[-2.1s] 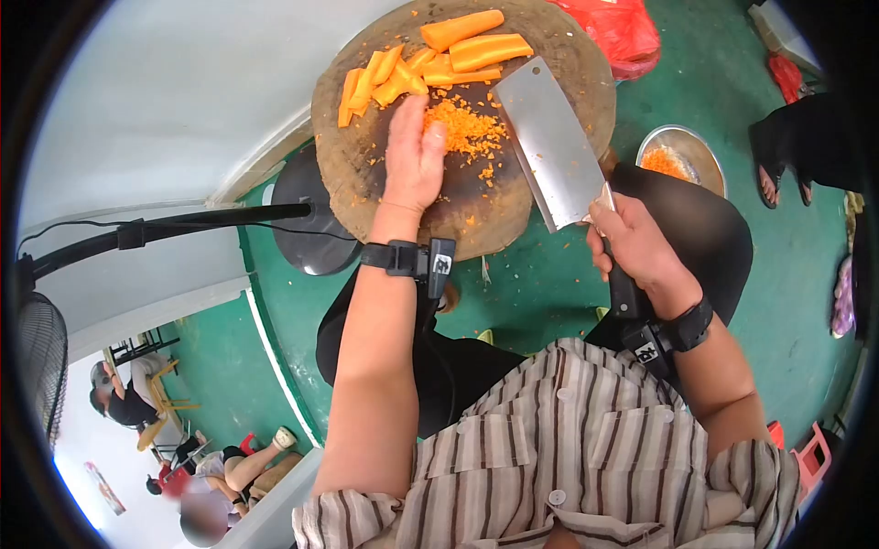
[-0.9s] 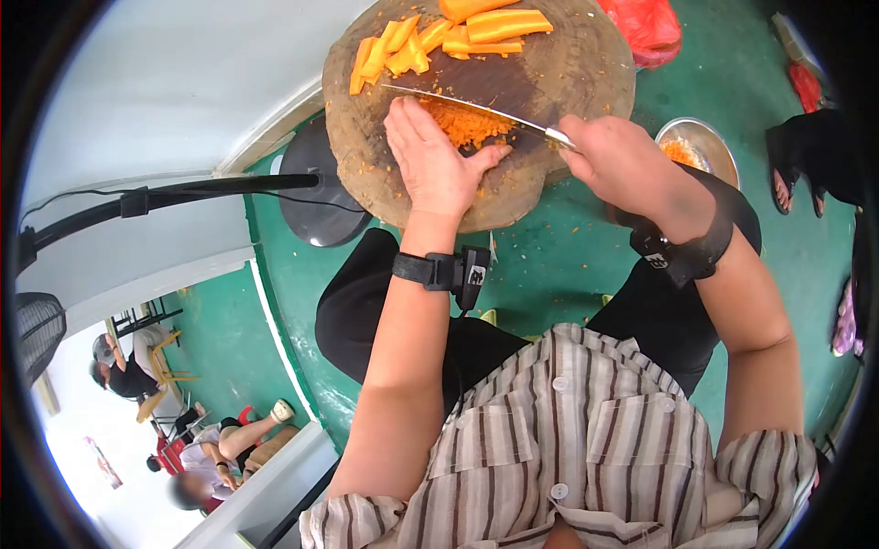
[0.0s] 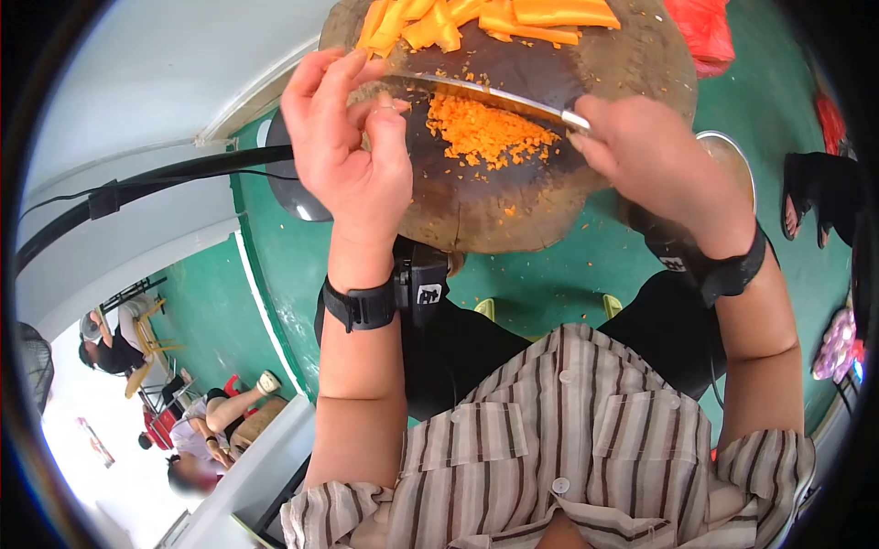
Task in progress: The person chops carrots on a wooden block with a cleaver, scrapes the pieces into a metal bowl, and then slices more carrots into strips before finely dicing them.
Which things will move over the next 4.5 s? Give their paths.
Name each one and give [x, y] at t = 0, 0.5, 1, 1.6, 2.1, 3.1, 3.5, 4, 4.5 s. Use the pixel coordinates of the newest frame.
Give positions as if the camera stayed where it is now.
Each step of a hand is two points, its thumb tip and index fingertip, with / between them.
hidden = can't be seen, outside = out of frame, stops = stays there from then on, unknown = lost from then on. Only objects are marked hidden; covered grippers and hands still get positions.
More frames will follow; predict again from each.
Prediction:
steel cleaver: [474, 93] [483, 118] [495, 139] [494, 108] [494, 91] [480, 125] [474, 151] [478, 134] [478, 133]
left hand: [384, 105]/[369, 53] [422, 117]/[407, 104] [419, 134]/[413, 121] [428, 116]/[409, 110] [429, 96]/[410, 90] [420, 130]/[400, 125] [410, 154]/[385, 153] [419, 139]/[402, 127] [417, 140]/[399, 130]
right hand: [579, 140]/[596, 131] [586, 162]/[607, 149] [590, 172]/[613, 161] [585, 145]/[608, 133] [589, 122]/[610, 111] [576, 159]/[599, 142] [575, 186]/[597, 168] [572, 164]/[590, 149] [569, 162]/[584, 143]

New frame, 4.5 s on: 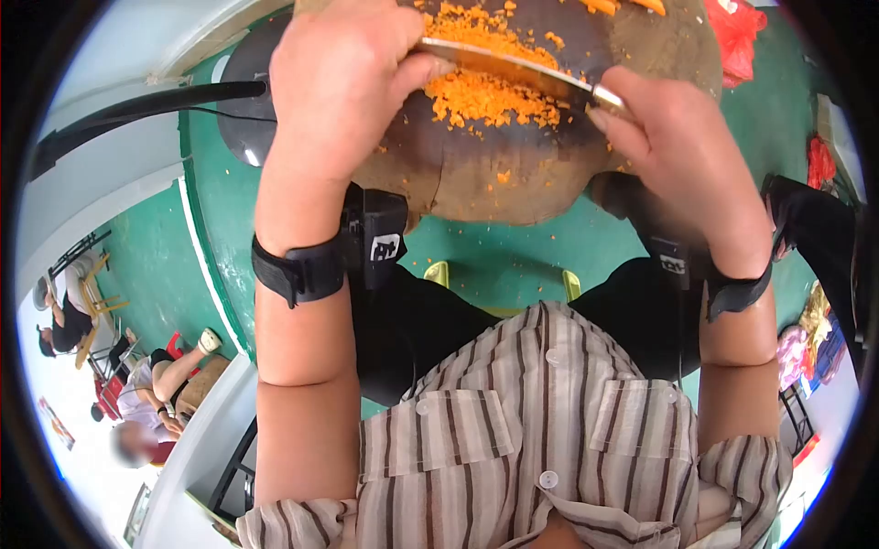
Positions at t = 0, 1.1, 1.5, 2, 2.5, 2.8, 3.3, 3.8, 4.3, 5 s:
steel cleaver: [501, 66] [517, 55] [508, 51] [509, 82] [510, 33] [506, 24] [511, 49] [513, 61] [509, 31] [507, 6]
left hand: [426, 59]/[409, 42] [438, 45]/[413, 27] [434, 52]/[415, 40] [426, 73]/[408, 68] [432, 30]/[406, 22] [430, 25]/[403, 16] [422, 53]/[400, 45] [433, 58]/[420, 50] [418, 34]/[402, 17] [429, 12]/outside
right hand: [601, 118]/[622, 104] [621, 97]/[640, 87] [605, 105]/[628, 94] [610, 131]/[632, 116] [624, 84]/[645, 77] [614, 76]/[629, 65] [605, 94]/[625, 83] [618, 102]/[647, 98] [622, 78]/[649, 73] [606, 50]/[630, 45]

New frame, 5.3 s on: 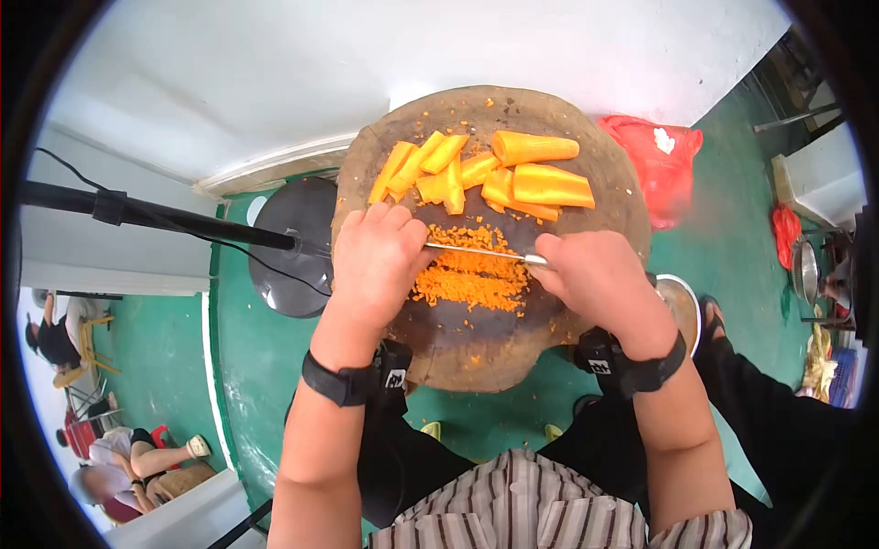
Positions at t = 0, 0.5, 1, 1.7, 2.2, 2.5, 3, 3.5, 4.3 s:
steel cleaver: [472, 251] [510, 223] [525, 239] [469, 249] [464, 294] [467, 304] [467, 313] [473, 294] [477, 259]
left hand: [421, 253]/[410, 248] [383, 265]/[362, 235] [456, 267]/[457, 250] [370, 265]/[358, 224] [394, 288]/[395, 258] [396, 303]/[391, 291] [401, 310]/[390, 310] [411, 289]/[401, 279] [450, 305]/[454, 293]
right hand: [541, 271]/[558, 266] [599, 276]/[616, 269] [604, 293]/[621, 288] [557, 290]/[574, 284] [543, 324]/[562, 311] [539, 331]/[556, 319] [543, 339]/[563, 330] [549, 320]/[566, 309] [570, 310]/[586, 302]

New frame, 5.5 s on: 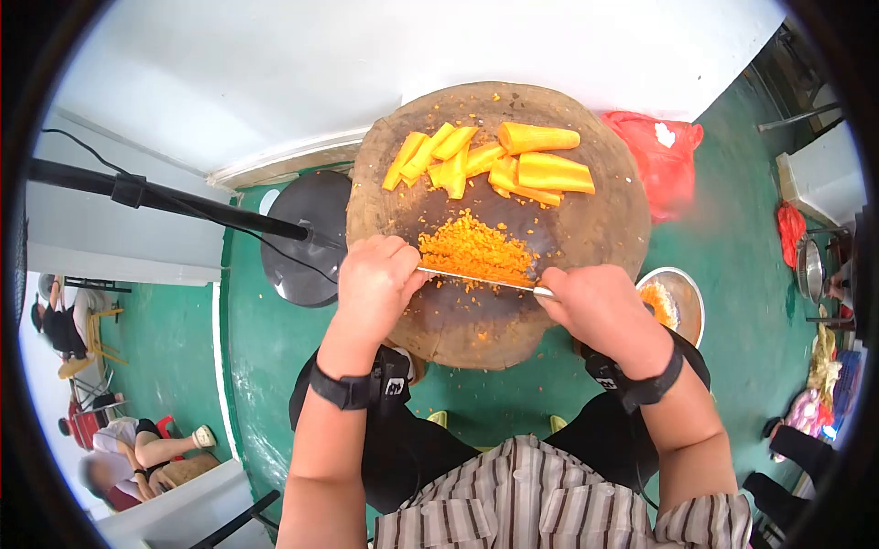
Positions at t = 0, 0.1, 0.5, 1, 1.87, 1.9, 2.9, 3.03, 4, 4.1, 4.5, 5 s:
steel cleaver: [474, 277] [475, 276] [477, 257] [481, 238] [483, 234] [483, 236] [473, 263] [470, 271] [471, 253] [472, 253] [480, 241] [481, 226]
left hand: [417, 277]/[406, 269] [420, 274]/[407, 269] [420, 259]/[408, 251] [425, 236]/[413, 228] [435, 234]/[418, 228] [434, 237]/[418, 231] [417, 262]/[411, 248] [412, 268]/[406, 255] [420, 256]/[407, 244] [422, 255]/[410, 243] [431, 241]/[417, 231] [424, 242]/[383, 171]
right hand: [545, 303]/[562, 294] [546, 301]/[564, 291] [552, 279]/[571, 273] [556, 262]/[572, 258] [556, 254]/[574, 251] [554, 257]/[572, 254] [550, 289]/[563, 279] [545, 297]/[561, 286] [541, 281]/[559, 273] [548, 275]/[567, 267] [551, 266]/[567, 261] [562, 273]/[580, 268]

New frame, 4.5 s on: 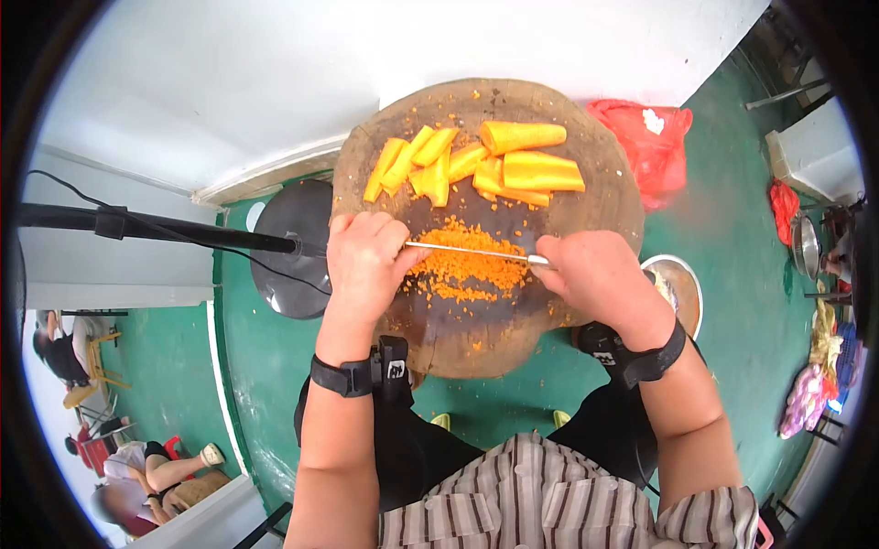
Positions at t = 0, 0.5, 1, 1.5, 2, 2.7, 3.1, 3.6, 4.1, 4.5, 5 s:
steel cleaver: [467, 251] [467, 237] [520, 273] [532, 305] [593, 269] [547, 291] [485, 286] [467, 290] [503, 316] [472, 323] [750, 337]
pile of minced carrot: [467, 261] [467, 261] [467, 261] [467, 261] [467, 261] [467, 261] [453, 261] [450, 256] [486, 291] [443, 296] [713, 282]
left hand: [417, 254]/[400, 246] [408, 259]/[358, 190] [575, 418]/[563, 304] [350, 325]/[466, 251] [401, 314]/[419, 254] [471, 272]/[435, 217] [467, 265]/[433, 214] [462, 263]/[421, 213] [437, 295]/[396, 253] [435, 288]/[410, 242] [479, 281]/[456, 191]
right hand: [542, 273]/[559, 267] [554, 280]/[573, 274] [564, 375]/[555, 388] [578, 377]/[564, 398] [610, 335]/[592, 352] [562, 351]/[549, 369] [497, 345]/[491, 365] [480, 348]/[472, 368] [518, 373]/[509, 390] [483, 381]/[475, 398] [722, 413]/[702, 420]

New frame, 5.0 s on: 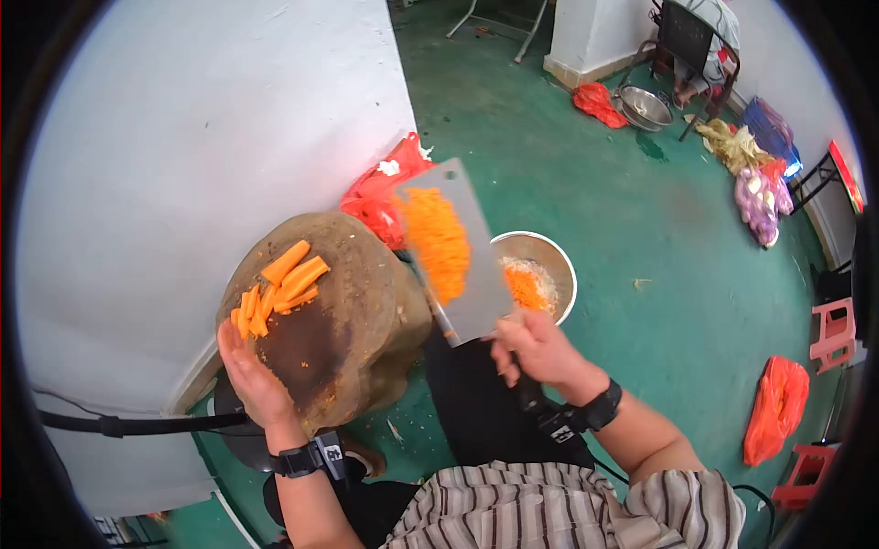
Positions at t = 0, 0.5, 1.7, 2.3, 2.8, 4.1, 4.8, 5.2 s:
steel cleaver: [453, 251] [555, 257] [426, 224] [254, 209] [249, 227] [277, 272] [294, 338] [294, 360]
pile of minced carrot: [437, 243] [500, 272] stops
stack of carrot slices: [264, 305] [264, 305] [264, 305] [268, 314] [287, 344] [294, 352] [293, 368] [292, 375]
left hand: [233, 351]/[222, 322] [582, 276]/[568, 234] [299, 347]/[297, 345] [271, 317]/[256, 306] [279, 367]/[271, 349] [284, 366]/[275, 347] [289, 386]/[278, 369] [297, 395]/[288, 378]
right hand: [495, 320]/[490, 340] [559, 302]/[554, 307] [471, 302]/[467, 306] [286, 248]/[287, 254] [286, 269]/[286, 273] [323, 301]/[328, 299] [336, 333]/[341, 326] [334, 350]/[337, 337]

